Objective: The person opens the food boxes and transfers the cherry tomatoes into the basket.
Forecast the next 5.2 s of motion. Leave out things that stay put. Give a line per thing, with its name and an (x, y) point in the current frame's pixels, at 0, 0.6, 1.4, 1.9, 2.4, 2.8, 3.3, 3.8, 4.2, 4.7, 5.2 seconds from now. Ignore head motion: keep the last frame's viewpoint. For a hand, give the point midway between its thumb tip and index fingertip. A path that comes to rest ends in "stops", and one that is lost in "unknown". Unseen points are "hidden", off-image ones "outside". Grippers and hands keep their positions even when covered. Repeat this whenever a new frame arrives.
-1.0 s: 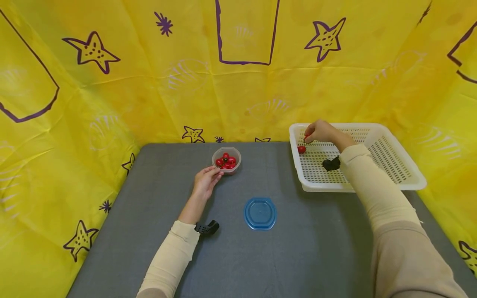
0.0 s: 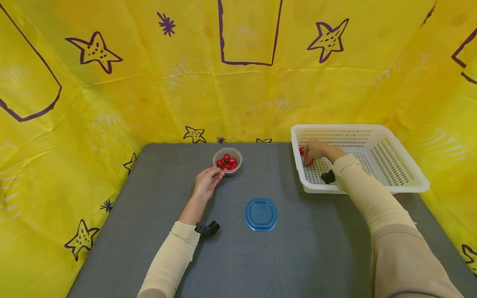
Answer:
right hand: (305, 162) (305, 151) (283, 135) (262, 139) (240, 151) (230, 160) (228, 166) (228, 168) (227, 168) (224, 166) (225, 163)

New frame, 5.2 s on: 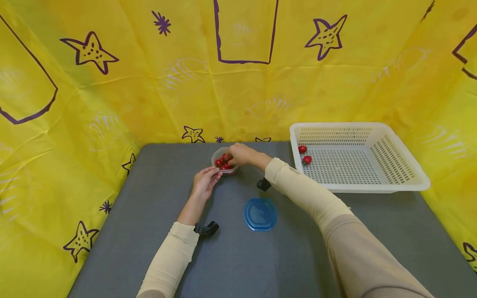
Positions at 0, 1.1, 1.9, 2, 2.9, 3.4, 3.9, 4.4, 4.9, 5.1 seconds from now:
red cherry tomato: (230, 156) (238, 143) (251, 136) (254, 135) (280, 130) (297, 130) (312, 141) (315, 146) stops
right hand: (224, 163) (231, 148) (245, 141) (248, 139) (276, 132) (294, 133) (308, 145) (313, 148) stops

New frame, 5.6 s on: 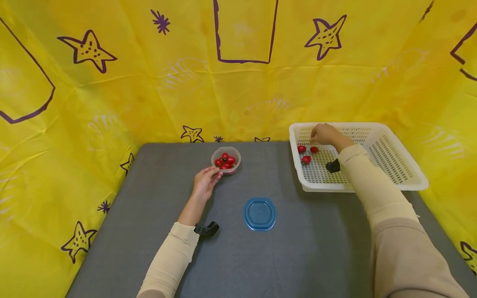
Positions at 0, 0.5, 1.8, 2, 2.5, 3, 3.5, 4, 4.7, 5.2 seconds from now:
right hand: (310, 141) (298, 133) (253, 139) (246, 141) (231, 149) (222, 156) (217, 159) (219, 160) (219, 160) (219, 157)

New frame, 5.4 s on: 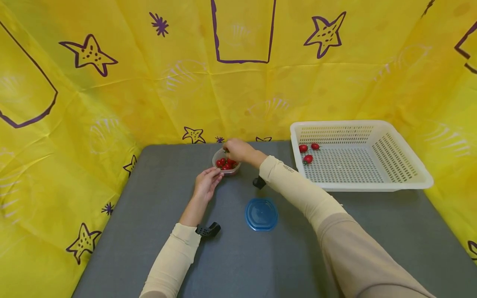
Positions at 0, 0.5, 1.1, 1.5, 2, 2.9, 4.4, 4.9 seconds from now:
red cherry tomato with green stem: (227, 150) (238, 140) (256, 129) (272, 122) (292, 120) (317, 128) (327, 148) (327, 148)
right hand: (222, 154) (235, 144) (252, 132) (266, 125) (287, 122) (314, 132) (324, 139) (312, 129)

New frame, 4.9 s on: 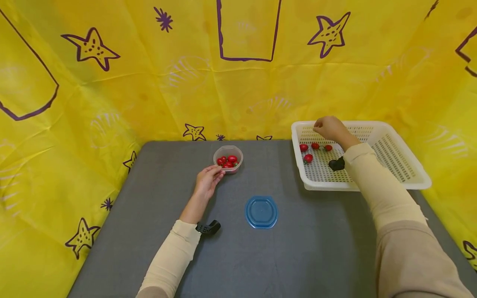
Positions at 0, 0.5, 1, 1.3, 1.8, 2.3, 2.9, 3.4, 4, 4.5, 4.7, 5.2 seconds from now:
right hand: (313, 128) (293, 122) (269, 124) (259, 127) (246, 137) (230, 148) (225, 158) (225, 162) stops

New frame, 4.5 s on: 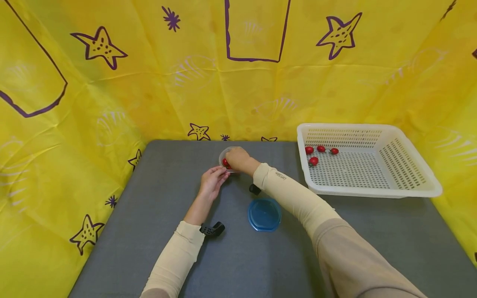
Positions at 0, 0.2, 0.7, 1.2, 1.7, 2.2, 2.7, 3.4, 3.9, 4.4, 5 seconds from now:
red cherry tomato: hidden hidden hidden hidden hidden hidden (233, 165) (241, 157) (250, 147) (262, 138) (279, 131)
right hand: (226, 163) (227, 163) (227, 165) (229, 161) (228, 166) (228, 168) (228, 165) (235, 157) (246, 147) (257, 139) (274, 130)

